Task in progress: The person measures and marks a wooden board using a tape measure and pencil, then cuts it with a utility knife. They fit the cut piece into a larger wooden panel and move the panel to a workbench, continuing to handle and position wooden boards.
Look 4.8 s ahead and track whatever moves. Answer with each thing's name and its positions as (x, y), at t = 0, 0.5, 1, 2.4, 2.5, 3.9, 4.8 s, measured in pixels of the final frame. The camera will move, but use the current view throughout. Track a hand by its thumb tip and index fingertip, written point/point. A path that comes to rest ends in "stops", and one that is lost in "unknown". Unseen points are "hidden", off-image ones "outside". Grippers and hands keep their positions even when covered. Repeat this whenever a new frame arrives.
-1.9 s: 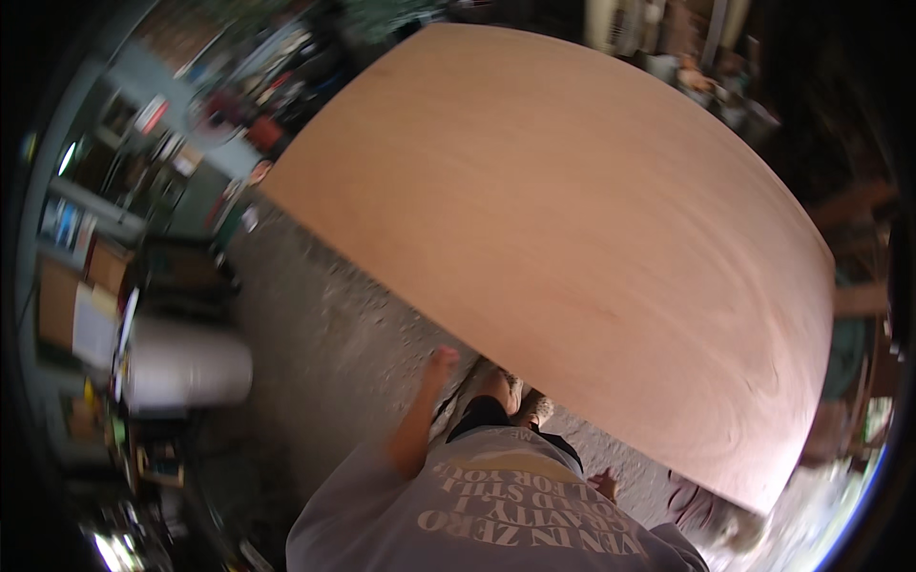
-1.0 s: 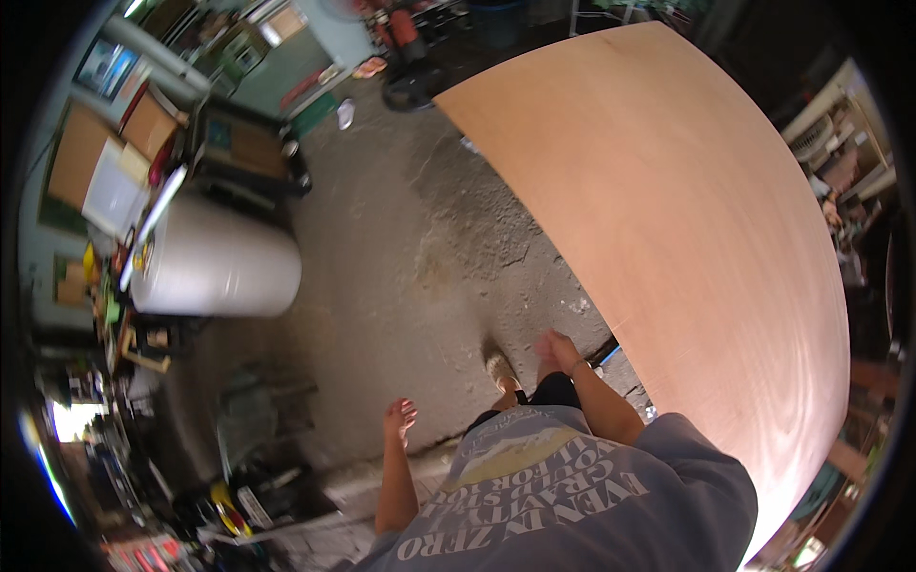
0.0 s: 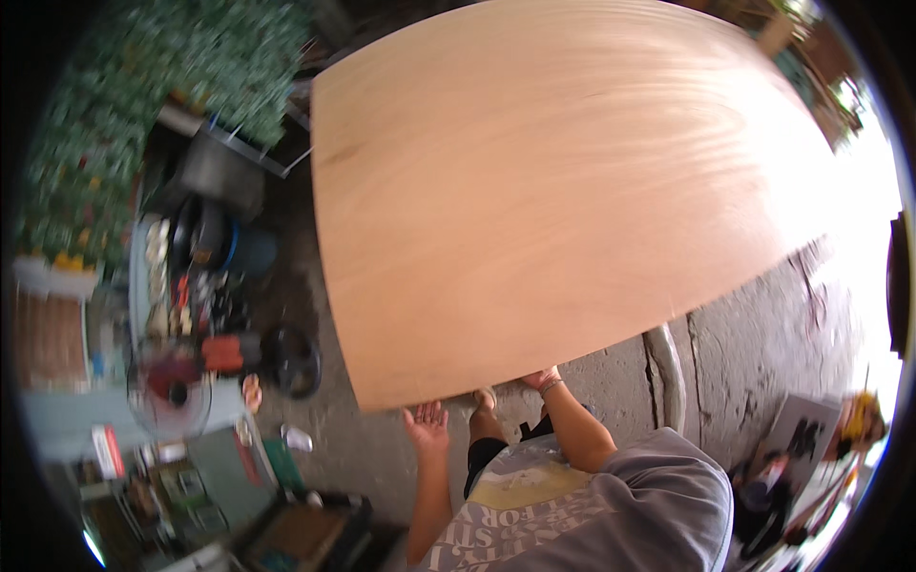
large plywood sheet: (537, 193) (546, 205) (550, 195) (527, 230) (529, 227) (392, 252) (392, 252)
long metal ruler: hidden hidden hidden (545, 468) (584, 471) hidden hidden
left hand: (403, 409)/(421, 400) (359, 390)/(396, 390) (325, 380)/(378, 381) (353, 393)/(392, 394) (359, 388)/(398, 390) (464, 502)/(476, 487) (443, 537)/(454, 529)
right hand: (536, 336)/(520, 333) (511, 314)/(501, 310) (519, 340)/(507, 342) (545, 565)/(556, 566) outside (489, 314)/(495, 295) (399, 513)/(395, 504)

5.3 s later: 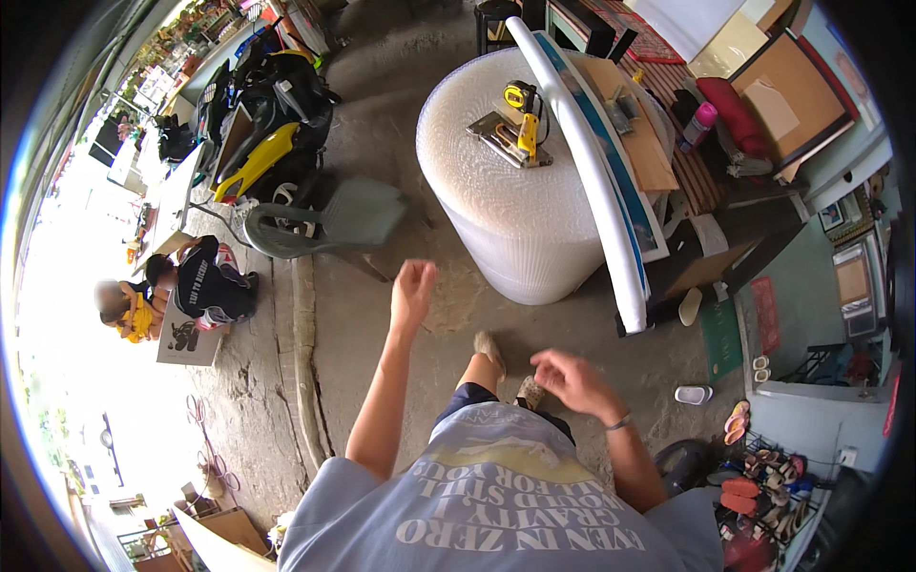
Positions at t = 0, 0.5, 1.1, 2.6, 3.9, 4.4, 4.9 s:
yellow and black tape measure: (520, 96) (529, 98) (563, 174) (561, 174) (561, 174) (560, 174) (472, 221)
small white paper note: hidden hidden (481, 59) hidden (361, 247) (414, 222) (466, 182)
left hand: (432, 267)/(431, 271) (509, 106)/(500, 102) (477, 84)/(471, 75) (518, 286)/(522, 278) (352, 266)/(351, 253) (411, 237)/(409, 227) (449, 214)/(471, 199)
right hand: (541, 373)/(543, 361) (523, 99)/(539, 82) (562, 166)/(580, 157) (530, 184)/(535, 188) (668, 129)/(669, 136) (557, 185)/(564, 155) (513, 122)/(531, 113)

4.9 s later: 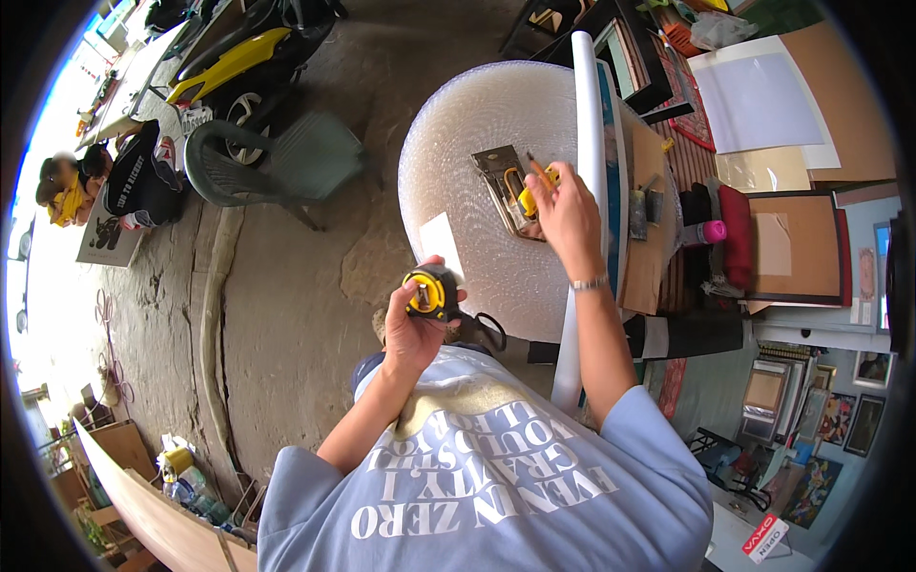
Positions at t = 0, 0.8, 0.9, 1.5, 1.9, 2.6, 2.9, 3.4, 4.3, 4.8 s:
yellow and black tape measure: (429, 292) (281, 384) (256, 398) (195, 415) (148, 417) (145, 468) (155, 501) (165, 529) (186, 552) (148, 513)
small white paper note: (439, 245) (271, 331) (245, 347) (160, 352) (123, 382) (129, 460) (138, 489) (157, 524) (178, 550) (132, 512)
yellow utility knife: (537, 193) (432, 241) (313, 287) (163, 347) (120, 360) (129, 398) (139, 445) (175, 490) (193, 542) (193, 542)
orange pencil: (541, 172) (440, 208) (315, 265) (154, 323) (113, 340) (119, 382) (129, 429) (170, 482) (173, 508) (153, 477)
left hand: (406, 281)/(437, 261) (272, 377)/(276, 342) (252, 391)/(255, 356) (173, 399)/(180, 398) (130, 400)/(134, 391) (137, 467)/(135, 460) (146, 497)/(143, 490) (163, 531)/(160, 524) (184, 556)/(183, 551) (142, 516)/(144, 512)
right hand: (525, 183)/(550, 174) (408, 219)/(408, 223) (293, 274)/(297, 279) (152, 339)/(157, 339) (119, 364)/(121, 363) (126, 393)/(133, 399) (138, 440)/(139, 439) (177, 489)/(179, 488) (174, 515)/(181, 512) (145, 522)/(143, 508)

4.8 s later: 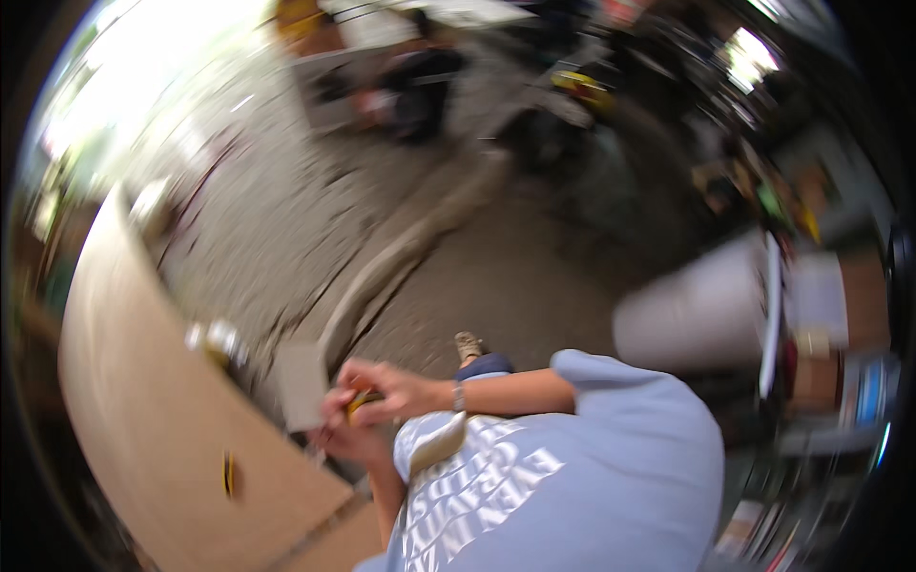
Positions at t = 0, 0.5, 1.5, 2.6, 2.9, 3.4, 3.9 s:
yellow and black tape measure: (364, 406) (539, 265) (630, 278) (780, 280) (783, 264) (775, 269) (758, 251)
small white paper note: (301, 383) (523, 230) (546, 33) (728, 142) (739, 148) (729, 149) (755, 210)
orange pencil: (428, 352) (544, 266) hidden hidden hidden hidden hidden
left hand: (323, 404)/(332, 400) (514, 241)/(515, 245) (535, 35)/(531, 42) (723, 141)/(724, 143) (735, 146)/(735, 148) (727, 145)/(727, 149) (753, 209)/(752, 213)
right hand: (358, 421)/(352, 392) (537, 276)/(546, 250) (628, 274)/(625, 284) (783, 271)/(778, 278) (785, 256)/(783, 262) (775, 263)/(775, 270) (758, 246)/(756, 251)

